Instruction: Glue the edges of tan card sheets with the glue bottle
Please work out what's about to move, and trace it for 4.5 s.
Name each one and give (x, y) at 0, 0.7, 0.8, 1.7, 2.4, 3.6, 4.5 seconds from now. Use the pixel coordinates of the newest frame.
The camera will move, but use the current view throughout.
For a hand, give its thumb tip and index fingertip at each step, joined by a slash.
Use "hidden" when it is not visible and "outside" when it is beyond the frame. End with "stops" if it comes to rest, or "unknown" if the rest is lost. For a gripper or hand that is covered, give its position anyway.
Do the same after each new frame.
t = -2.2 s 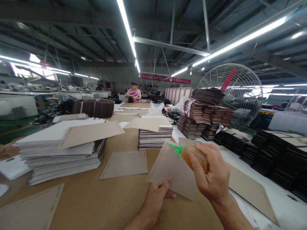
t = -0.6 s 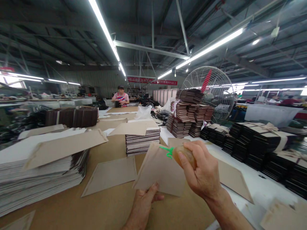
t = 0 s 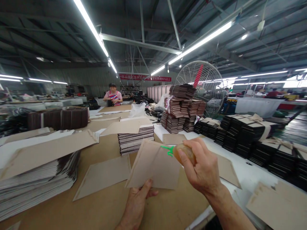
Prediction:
glue bottle with green nozzle: (183, 154) (192, 157) (194, 156) (202, 161) (201, 160) (206, 162) (203, 164)
left hand: (151, 179)/(149, 171) (151, 179)/(150, 177) (151, 179)/(150, 178) (151, 180)/(151, 178) (151, 180)/(150, 178) (149, 179)/(145, 177) (148, 178)/(145, 176)
right hand: (183, 152)/(184, 146) (192, 155)/(193, 150) (193, 155)/(194, 150) (199, 156)/(200, 152) (197, 155)/(199, 152) (204, 157)/(205, 153) (201, 160)/(201, 155)

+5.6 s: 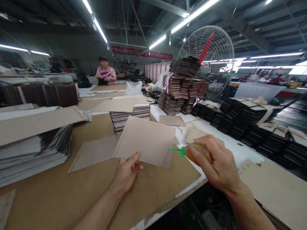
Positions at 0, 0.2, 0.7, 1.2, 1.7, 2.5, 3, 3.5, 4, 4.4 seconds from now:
glue bottle with green nozzle: (197, 153) (196, 156) (194, 153) (192, 165) (193, 157) (191, 163) (198, 137) (200, 139) (205, 151) (204, 196)
tan card sheet: (146, 142) (144, 142) (144, 140) (143, 140) (145, 141) (144, 141) (145, 143) (148, 145) (144, 142) (137, 140)
left hand: (140, 154)/(137, 152) (140, 154)/(137, 153) (139, 153)/(136, 151) (138, 153)/(136, 152) (138, 153)/(136, 151) (138, 153)/(136, 152) (140, 154)/(137, 154) (139, 154)/(137, 152) (138, 153)/(134, 153) (134, 153)/(130, 147)
right hand: (195, 150)/(195, 144) (194, 153)/(193, 147) (193, 153)/(193, 146) (191, 163)/(189, 156) (192, 158)/(192, 150) (189, 162)/(189, 154) (198, 138)/(200, 131) (199, 138)/(200, 133) (208, 148)/(207, 142) (215, 188)/(206, 181)

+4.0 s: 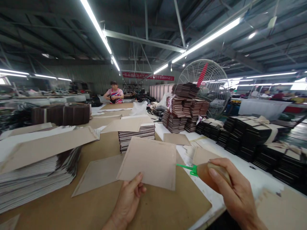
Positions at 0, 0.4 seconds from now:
glue bottle with green nozzle: (211, 175) outside
tan card sheet: (150, 163) (143, 160)
left hand: (144, 175)/(140, 175) (140, 175)/(136, 168)
right hand: (213, 171)/(212, 165) (227, 220)/(216, 212)

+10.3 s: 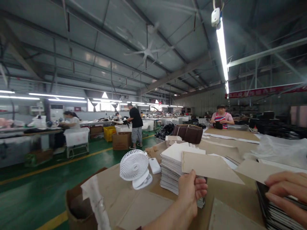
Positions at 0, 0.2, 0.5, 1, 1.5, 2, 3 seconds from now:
tan card sheet: (210, 167) (209, 164) (176, 141) (155, 143) (157, 145) (159, 145) (160, 144)
white board panel: (177, 151) (177, 151) (177, 151) (177, 151) (177, 151) (184, 155) (184, 153)
left hand: (193, 169)/(199, 175) (193, 169)/(197, 173) (164, 158)/(167, 157) (144, 160)/(146, 158) (146, 159)/(148, 159) (147, 160)/(149, 159) (147, 157)/(150, 157)

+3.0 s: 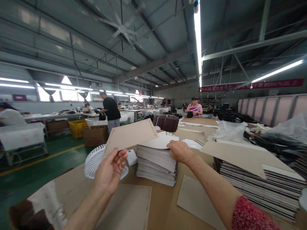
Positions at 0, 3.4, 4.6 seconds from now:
tan card sheet: (131, 135) (152, 146) (152, 146)
tan card sheet: (235, 157) (231, 129) outside
white board panel: (159, 141) outside outside
left hand: (118, 151)/(120, 150) (214, 229)/outside (184, 216)/(183, 223)
right hand: (168, 152)/(169, 148) (260, 149)/(260, 154) outside

